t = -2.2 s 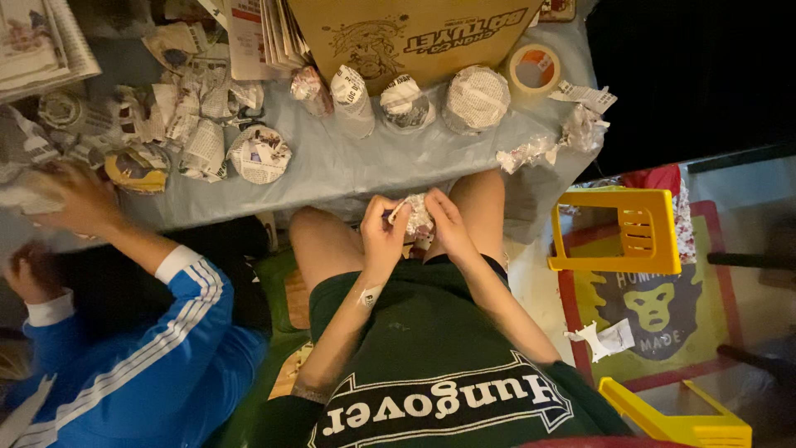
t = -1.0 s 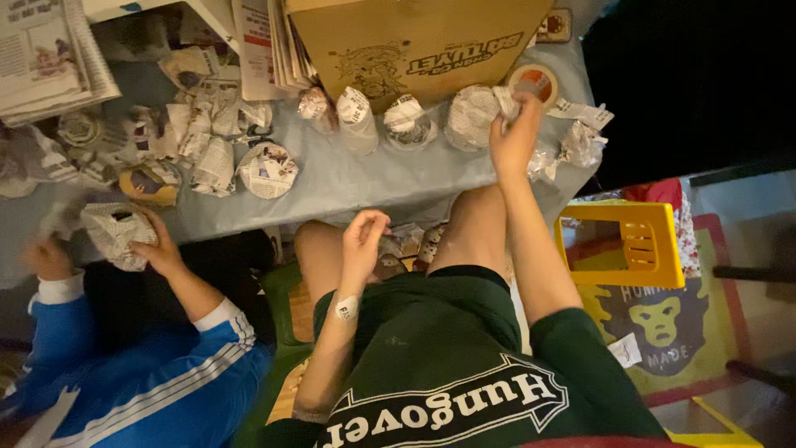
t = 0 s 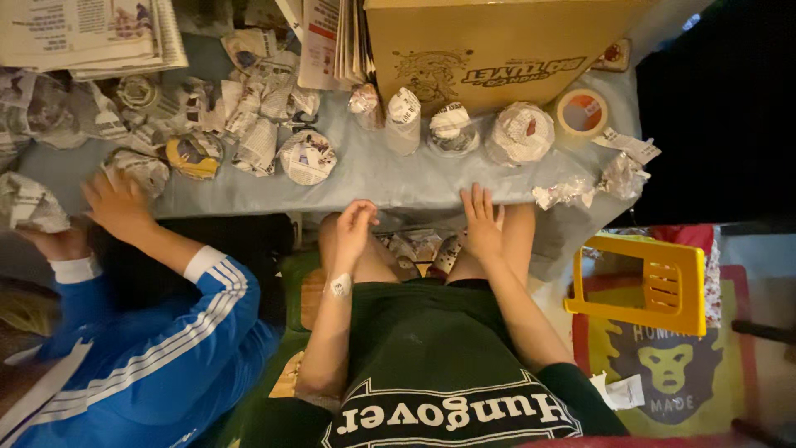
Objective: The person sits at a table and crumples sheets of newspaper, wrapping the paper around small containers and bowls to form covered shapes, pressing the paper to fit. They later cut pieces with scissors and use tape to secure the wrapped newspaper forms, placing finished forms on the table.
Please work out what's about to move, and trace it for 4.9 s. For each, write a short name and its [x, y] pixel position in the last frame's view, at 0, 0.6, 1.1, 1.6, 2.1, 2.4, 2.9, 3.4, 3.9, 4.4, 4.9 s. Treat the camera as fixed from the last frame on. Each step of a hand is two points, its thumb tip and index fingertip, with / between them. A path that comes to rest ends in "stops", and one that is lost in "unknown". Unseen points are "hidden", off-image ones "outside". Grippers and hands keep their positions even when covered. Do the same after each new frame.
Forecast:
newspaper-wrapped dish with red and blue print: [307, 157] [316, 150] [379, 205] [402, 236] [288, 250] [298, 255] [340, 239] [365, 244] [370, 247] [378, 246] [383, 247]
strip of clear tape: hidden hidden hidden hidden hidden hidden [410, 222] [416, 234] [416, 239] [417, 261] [425, 256]
left hand: [370, 209]/[375, 209] [342, 162]/[300, 131] [344, 205]/[386, 188] [385, 242]/[404, 228] [258, 269]/[291, 222] [278, 265]/[300, 235] [317, 241]/[354, 219] [323, 240]/[375, 214] [328, 246]/[377, 222] [341, 224]/[394, 219] [345, 225]/[397, 222]
right hand: [458, 233]/[465, 192] [461, 228]/[464, 185] [448, 211]/[462, 185] [419, 232]/[422, 206] [403, 206]/[396, 205] [393, 194]/[389, 199] [428, 213]/[426, 220] [429, 239]/[432, 240] [416, 249]/[425, 250] [429, 274]/[431, 269] [417, 267]/[425, 256]

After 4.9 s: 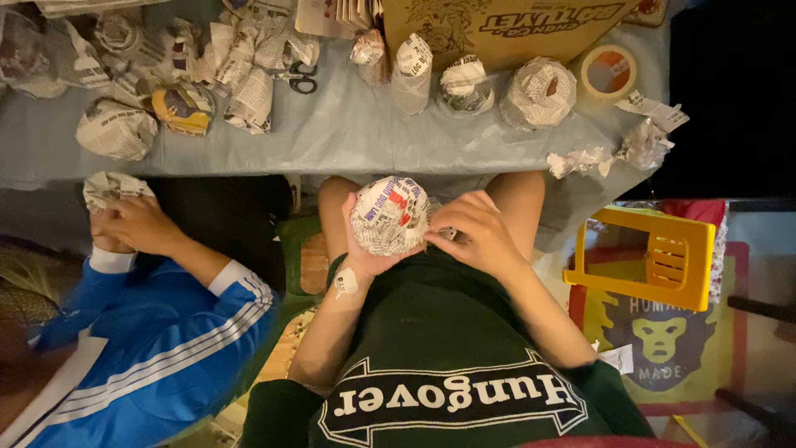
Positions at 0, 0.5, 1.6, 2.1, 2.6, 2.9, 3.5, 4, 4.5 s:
newspaper-wrapped dish with red and blue print: [391, 215] [391, 211] [393, 213] [387, 211] [428, 219] [431, 216] [427, 216] [430, 198] [411, 200]
strip of clear tape: [437, 227] [441, 211] hidden hidden hidden hidden hidden hidden hidden
left hand: [348, 191]/[406, 188] [351, 196]/[399, 182] [383, 236]/[404, 190] [362, 218]/[398, 174] [422, 238]/[422, 194] [415, 219]/[414, 192] [407, 219]/[409, 197] [420, 218]/[407, 194] [406, 210]/[396, 186]
right hand: [428, 239]/[437, 227] [426, 238]/[439, 187] [424, 235]/[420, 195] [408, 255]/[410, 209] [459, 174]/[439, 192] [467, 184]/[444, 178] [443, 202]/[446, 177] [425, 235]/[459, 168] [418, 238]/[413, 223]

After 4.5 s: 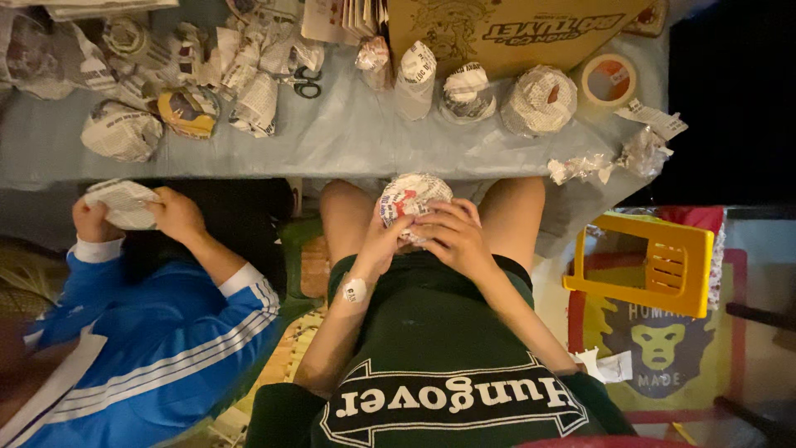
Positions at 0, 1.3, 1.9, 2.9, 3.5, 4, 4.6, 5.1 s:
newspaper-wrapped dish with red and blue print: [414, 205] [417, 196] [379, 183] [293, 108] [293, 121] [286, 117] [273, 124] [305, 132]
strip of clear tape: hidden hidden hidden hidden hidden outside outside [340, 37]
left hand: [409, 215]/[398, 192] [425, 224]/[396, 183] [398, 193]/[387, 174] [312, 106]/[297, 98] [310, 119]/[295, 108] [304, 113]/[287, 101] [291, 123]/[276, 112] [325, 131]/[307, 117]
right hand: [420, 243]/[416, 229] [433, 224]/[436, 179] [404, 194]/[394, 154] outside outside outside outside [366, 35]/[351, 17]

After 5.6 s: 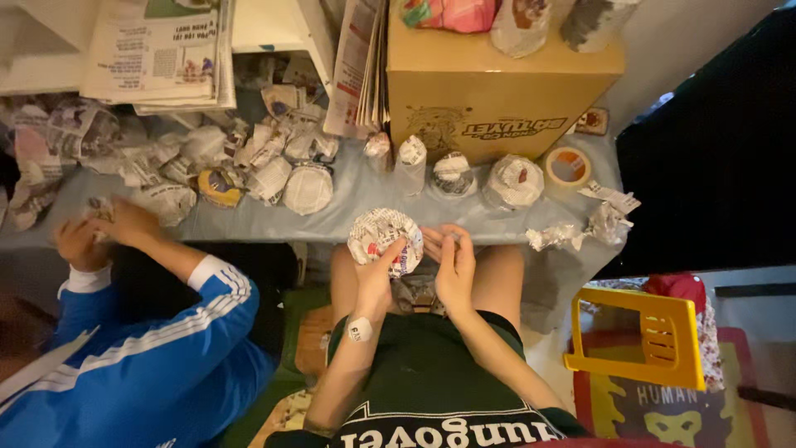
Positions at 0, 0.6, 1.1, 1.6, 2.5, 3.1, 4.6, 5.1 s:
newspaper-wrapped dish with red and blue print: [386, 241] [394, 252] [389, 245] [385, 246] [416, 251] [417, 262] [535, 159] [475, 167]
left hand: [403, 241]/[388, 224] [410, 252]/[394, 236] [399, 249]/[388, 237] [393, 250]/[382, 236] [415, 256]/[416, 247] [402, 256]/[405, 250] [375, 252]/[385, 249] [372, 255]/[381, 251]
right hand: [447, 237]/[441, 227] [439, 259]/[434, 245] [418, 260]/[412, 242] [407, 284]/[401, 253] [441, 261]/[431, 250] [453, 256]/[431, 262] [538, 185]/[542, 158] [477, 187]/[481, 156]

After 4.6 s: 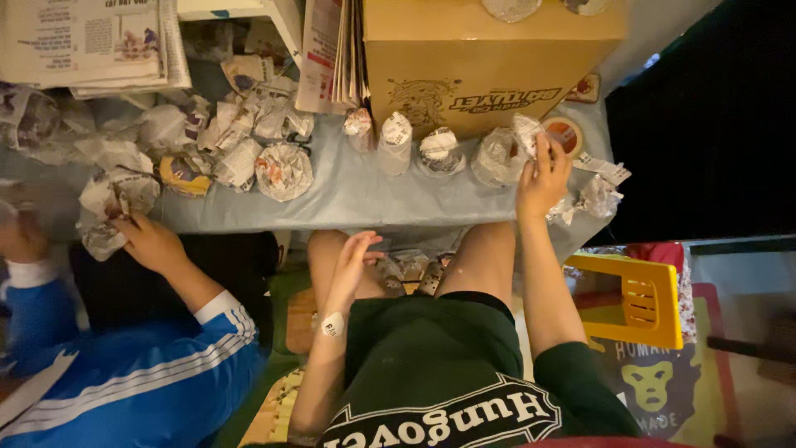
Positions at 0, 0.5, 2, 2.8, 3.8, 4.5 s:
newspaper-wrapped dish with red and blue print: [529, 134] [465, 144] [469, 153] stops
newspaper-wrapped dish with orange print: [284, 169] [284, 169] [284, 169] [400, 229] [423, 202] [423, 202]
left hand: [365, 239]/[374, 235] [362, 241]/[371, 236] [332, 190]/[315, 181] [389, 233]/[384, 213] [338, 211]/[303, 211] [361, 188]/[371, 179]
right hand: [532, 163]/[538, 135] [468, 164]/[471, 133] [471, 194]/[486, 172] [415, 218]/[412, 204] [445, 194]/[450, 181] [457, 228]/[464, 199]

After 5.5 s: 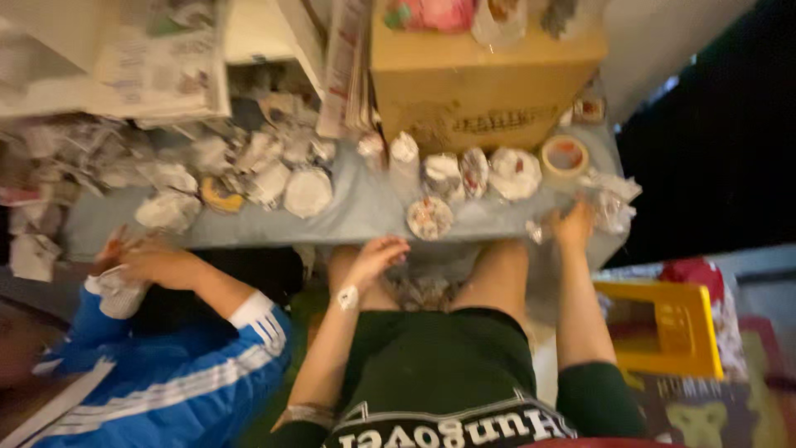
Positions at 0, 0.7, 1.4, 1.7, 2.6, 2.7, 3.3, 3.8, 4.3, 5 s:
roll of clear tape: [565, 157] [565, 157] [568, 157] [602, 177] [438, 248] [438, 249] [436, 249] [390, 230] [370, 234] [366, 221]
left hand: [404, 244]/[406, 242] [403, 255]/[403, 251] [388, 253]/[389, 251] [398, 247]/[402, 250] [453, 287]/[406, 223] [453, 285]/[405, 222] [444, 286]/[406, 219] [405, 253]/[359, 212] [386, 241]/[344, 231] [367, 201]/[362, 201]
right hand: [549, 203]/[582, 179] [564, 212]/[565, 204] [564, 165]/[575, 155] [608, 187]/[607, 179] [479, 264]/[462, 237] [483, 261]/[463, 239] [464, 266]/[463, 268] [444, 286]/[451, 287] [383, 238]/[390, 234] [370, 179]/[364, 151]

